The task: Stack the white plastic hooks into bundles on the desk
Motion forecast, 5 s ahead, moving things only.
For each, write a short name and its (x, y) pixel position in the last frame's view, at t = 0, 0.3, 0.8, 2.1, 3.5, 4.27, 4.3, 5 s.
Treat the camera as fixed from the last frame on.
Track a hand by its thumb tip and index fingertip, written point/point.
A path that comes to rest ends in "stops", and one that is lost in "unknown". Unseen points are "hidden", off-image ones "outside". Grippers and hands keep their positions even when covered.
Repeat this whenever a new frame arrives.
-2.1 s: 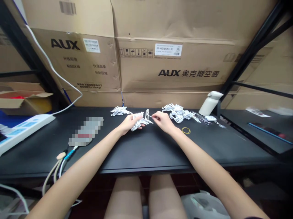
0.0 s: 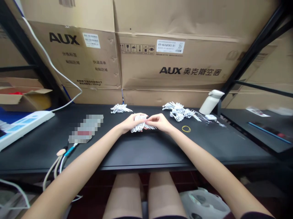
bundle of white plastic hooks: (140, 123) (140, 121) (128, 110) (136, 121) (137, 123) stops
single white plastic hook: hidden hidden (136, 119) (152, 116) (148, 118) (145, 119) (145, 119) hidden
left hand: (148, 120)/(148, 117) (147, 117)/(147, 115) (127, 103)/(129, 104) (141, 114)/(141, 114) (144, 118)/(144, 116) stops
right hand: (145, 124)/(145, 123) (146, 119)/(146, 120) (151, 113)/(152, 115) (157, 119)/(155, 120) (154, 121)/(150, 122) (150, 124)/(148, 124) (150, 124)/(148, 124) (147, 125)/(145, 124)

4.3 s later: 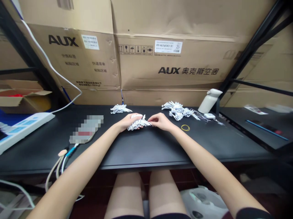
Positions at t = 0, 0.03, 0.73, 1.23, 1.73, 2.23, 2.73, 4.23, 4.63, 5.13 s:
left hand: (144, 117)/(144, 118) (144, 117)/(144, 118) (144, 119)/(143, 116) (147, 122)/(146, 115) stops
right hand: (150, 123)/(148, 124) (150, 123)/(148, 124) (146, 125)/(145, 123) (146, 121)/(145, 122) (148, 126)/(146, 126) (143, 133)/(147, 127) (142, 131)/(145, 126) (142, 124)/(146, 131) (142, 125)/(146, 131) (143, 127)/(143, 131)

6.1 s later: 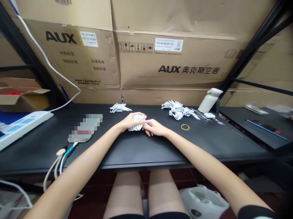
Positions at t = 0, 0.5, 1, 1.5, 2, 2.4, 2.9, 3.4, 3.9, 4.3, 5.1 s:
left hand: (147, 122)/(146, 117) (147, 121)/(146, 118) (146, 118)/(146, 117) (146, 116)/(145, 115) (143, 113)/(142, 112) (143, 114)/(142, 112) (143, 114)/(142, 111) (143, 113)/(142, 111) (145, 114)/(143, 111) stops
right hand: (142, 126)/(143, 131) (141, 126)/(143, 131) (141, 123)/(142, 129) (141, 119)/(142, 128) (145, 116)/(147, 122) (145, 118)/(147, 123) (145, 118)/(148, 123) (144, 118)/(147, 121) (144, 119)/(147, 125) stops

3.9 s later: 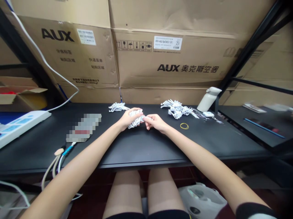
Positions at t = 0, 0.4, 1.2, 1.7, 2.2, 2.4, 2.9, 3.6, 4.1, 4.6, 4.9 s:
yellow rubber band: (184, 126) (184, 126) (184, 126) (184, 126) (184, 127) (184, 126) (184, 125) (175, 125) (177, 123) (179, 120) (177, 118)
yellow rubber band: (184, 126) (184, 126) (184, 126) (184, 126) (184, 127) (184, 127) (183, 126) (174, 126) (176, 125) (172, 129) (172, 129)
right hand: (142, 118)/(146, 124) (143, 119)/(145, 125) (143, 118)/(145, 124) (181, 117)/(184, 120) (185, 125)/(186, 126) (186, 124)/(187, 125) (186, 122)/(187, 120) (177, 124)/(179, 120) (178, 124)/(180, 118) (182, 117)/(185, 115) (175, 119)/(178, 116)

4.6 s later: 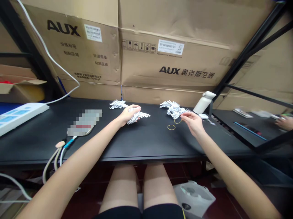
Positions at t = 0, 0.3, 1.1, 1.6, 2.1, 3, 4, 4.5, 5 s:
yellow rubber band: (178, 119) (176, 117) (156, 114) (152, 113) (157, 112) (152, 114) (144, 115) (146, 117) (147, 116)
right hand: (180, 116)/(183, 115) (174, 118)/(176, 116) (158, 112)/(160, 108) (153, 113)/(156, 110) (156, 111)/(157, 109) (146, 121)/(152, 114) (142, 117)/(144, 122) (142, 118)/(144, 120) (144, 117)/(146, 120)

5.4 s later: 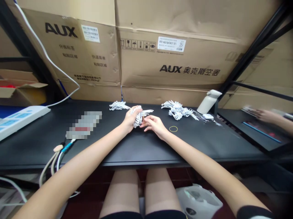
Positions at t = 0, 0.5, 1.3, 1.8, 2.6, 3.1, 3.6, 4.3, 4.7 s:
left hand: (142, 110)/(140, 108) (144, 111)/(141, 108) (144, 110)/(142, 109) (147, 112)/(145, 109) (148, 113)/(146, 109) (145, 111)/(143, 107) (142, 109)/(139, 106) (137, 107)/(135, 108) (138, 108)/(137, 109)
right hand: (143, 118)/(144, 121) (144, 121)/(142, 120) (144, 122)/(140, 120) (153, 114)/(151, 114) (146, 120)/(147, 116) (145, 121)/(146, 122) (145, 123)/(143, 125) (142, 125)/(142, 126) (142, 126)/(142, 129)

